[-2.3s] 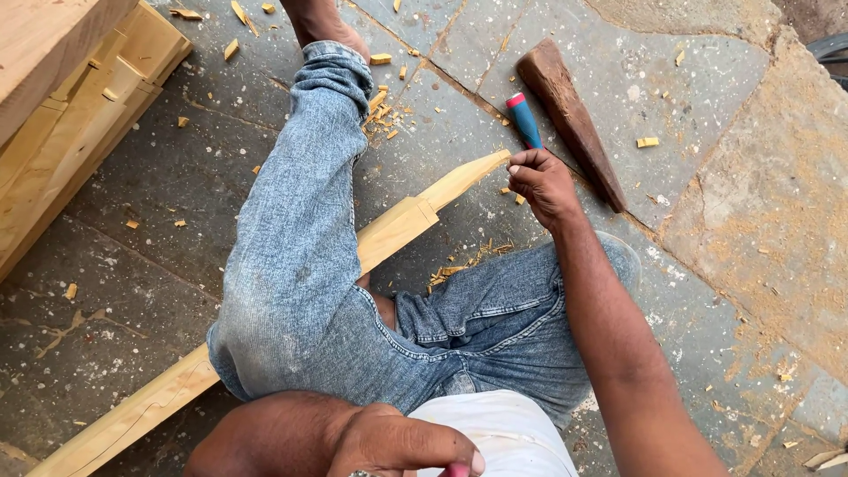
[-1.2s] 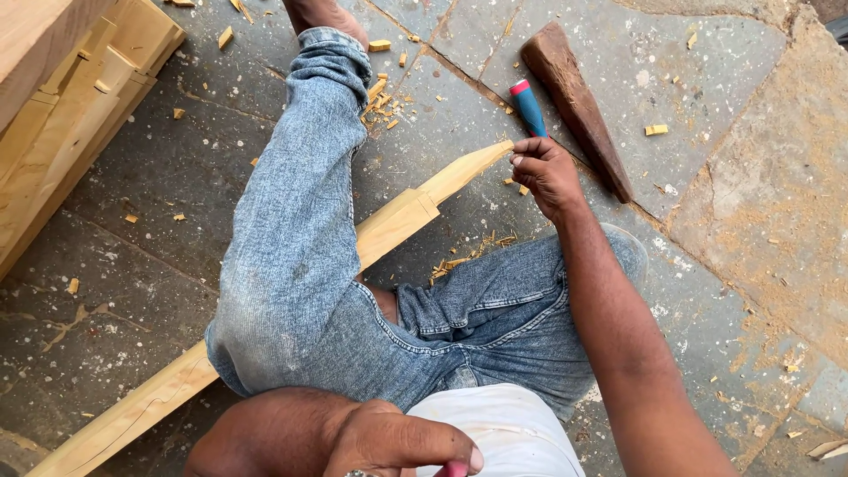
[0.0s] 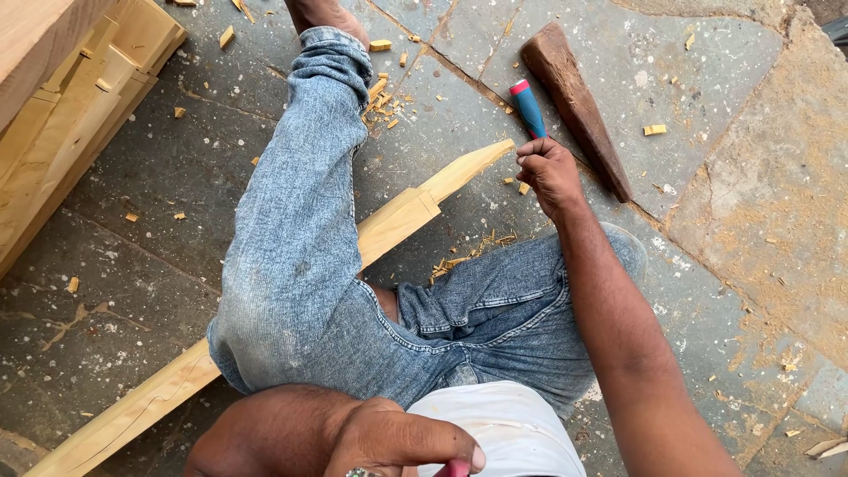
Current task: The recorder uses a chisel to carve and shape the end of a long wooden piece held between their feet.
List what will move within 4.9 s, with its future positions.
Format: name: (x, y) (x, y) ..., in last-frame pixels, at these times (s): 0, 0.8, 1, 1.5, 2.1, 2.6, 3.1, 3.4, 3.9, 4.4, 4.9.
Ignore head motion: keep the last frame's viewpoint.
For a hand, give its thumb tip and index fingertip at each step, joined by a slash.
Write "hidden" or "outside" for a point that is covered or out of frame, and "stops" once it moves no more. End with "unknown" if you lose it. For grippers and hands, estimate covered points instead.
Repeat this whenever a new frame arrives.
pink-handled tool: (456, 468) (458, 461) (458, 451) (461, 429) (457, 437) (456, 444) stops
left hand: (450, 465)/(461, 451) (450, 462)/(466, 448) (446, 456)/(465, 438) (448, 433)/(468, 415) (453, 445)/(467, 426) (443, 456)/(465, 434) (440, 451)/(466, 426) (442, 460)/(468, 435) (455, 456)/(470, 433) (451, 453)/(466, 436) (446, 451)/(467, 431)
right hand: (519, 160)/(522, 152) (533, 144)/(534, 139) (521, 150)/(519, 136) (505, 156)/(505, 129) (500, 178)/(502, 178) (501, 201)/(486, 162) (499, 182)/(497, 162) (503, 194)/(490, 173) (507, 190)/(487, 161) (497, 198)/(488, 161) (485, 218)/(468, 177)

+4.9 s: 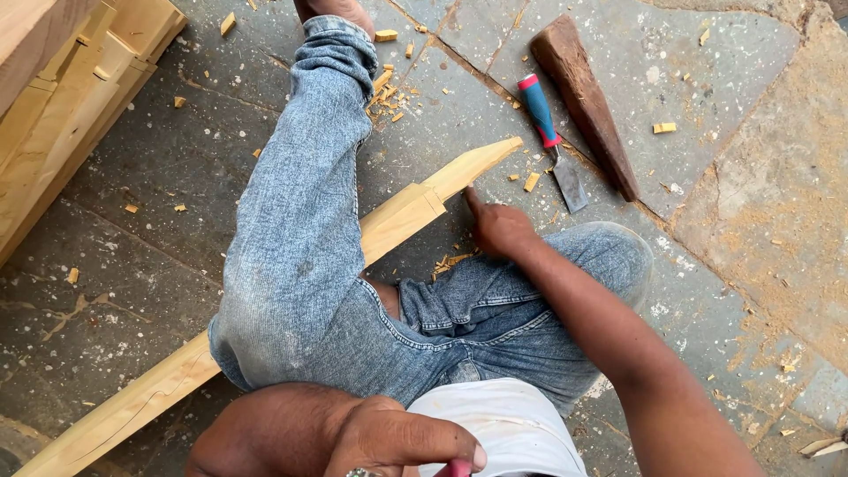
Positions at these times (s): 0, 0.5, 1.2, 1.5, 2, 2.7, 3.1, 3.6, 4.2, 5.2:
left hand: (442, 473)/(464, 452) outside/(470, 452) outside/(467, 461) outside/(467, 466) outside/(459, 471) outside/(466, 462) outside/(473, 453) (458, 473)/(471, 452) (459, 472)/(471, 456) outside/(474, 454)
right hand: (485, 224)/(468, 182) (482, 216)/(469, 185) (489, 212)/(481, 181) (482, 201)/(478, 185) (475, 200)/(476, 201) (527, 172)/(529, 175) (563, 179)/(563, 168) (562, 176)/(551, 162) (555, 176)/(550, 168) (563, 185)/(568, 176)

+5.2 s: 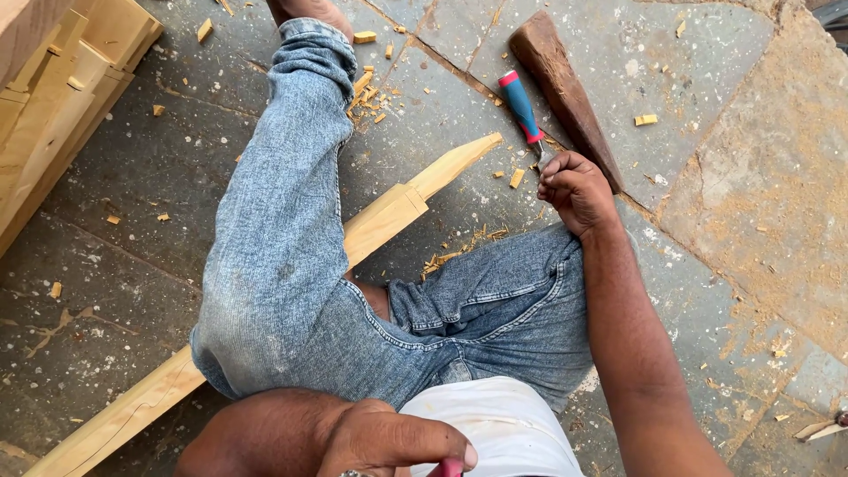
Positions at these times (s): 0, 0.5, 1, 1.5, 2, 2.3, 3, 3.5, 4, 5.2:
right hand: (547, 179)/(552, 170) (542, 174)/(545, 159) (542, 173)/(541, 160) (542, 184)/(540, 156) (538, 178)/(536, 166) (535, 179)/(535, 166) (541, 172)/(536, 157) (534, 179)/(534, 163) (533, 173)/(531, 168) (541, 181)/(541, 175)

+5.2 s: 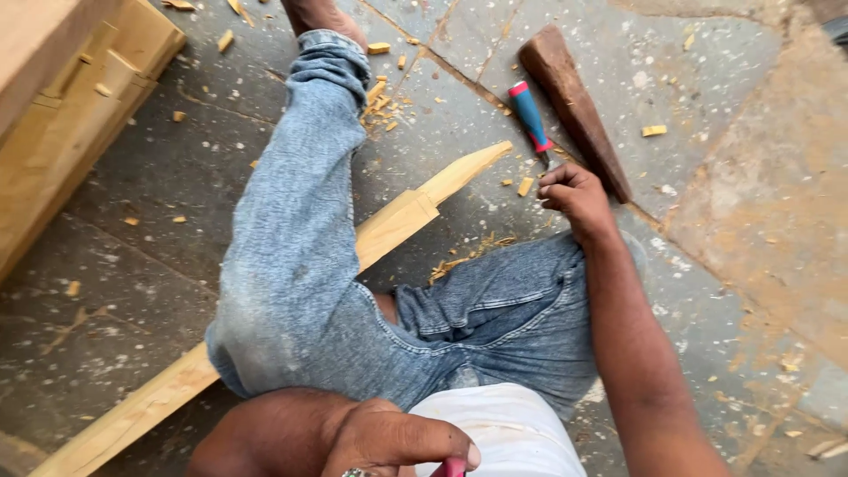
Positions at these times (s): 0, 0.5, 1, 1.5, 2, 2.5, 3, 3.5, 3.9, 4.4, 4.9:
left hand: outside/(461, 456) (449, 472)/(461, 447) (450, 471)/(461, 448) (442, 473)/(461, 447) (432, 472)/(461, 449) (442, 473)/(461, 449) (436, 476)/(463, 448) (433, 472)/(462, 448) (437, 474)/(461, 448) (438, 472)/(463, 448) (425, 465)/(463, 448)
right hand: (544, 188)/(544, 182) (549, 185)/(543, 175) (546, 183)/(547, 174) (548, 187)/(549, 176) (552, 188)/(549, 175) (550, 178)/(547, 170) (552, 183)/(550, 171) (559, 186)/(553, 175) (553, 182)/(550, 169) (554, 178)/(550, 169) (561, 186)/(554, 178)

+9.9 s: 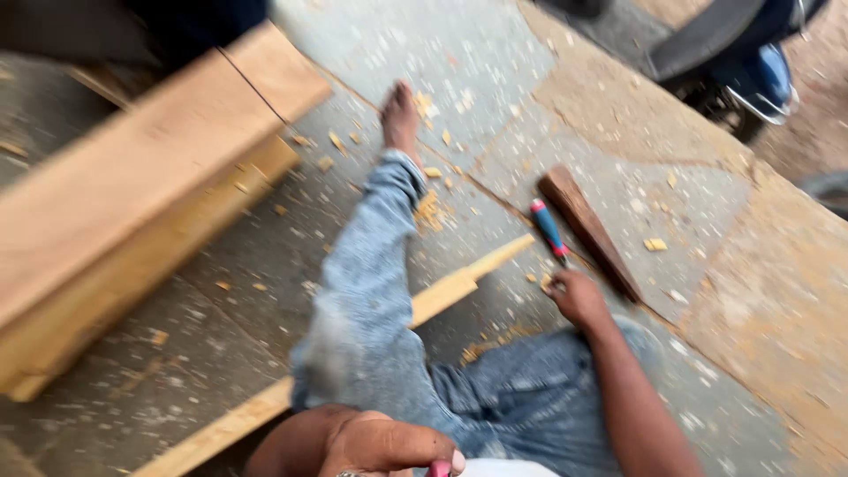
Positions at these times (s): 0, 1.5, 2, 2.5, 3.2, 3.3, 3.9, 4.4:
pink-handled tool: (440, 468) (421, 396) (423, 394) (428, 397) stops
left hand: (408, 79)/(409, 79) (393, 64)/(388, 62) (398, 60)/(392, 59) (401, 59)/(393, 58) (399, 52)/(396, 52) (399, 54)/(396, 53) (399, 50)/(392, 48) (398, 47)/(391, 47)
right hand: (545, 286)/(549, 280) (552, 270)/(557, 264) (588, 257)/(587, 256) (593, 258)/(590, 254) (532, 296)/(520, 290) (531, 296)/(519, 291) (534, 293)/(523, 288) (540, 293)/(524, 288)

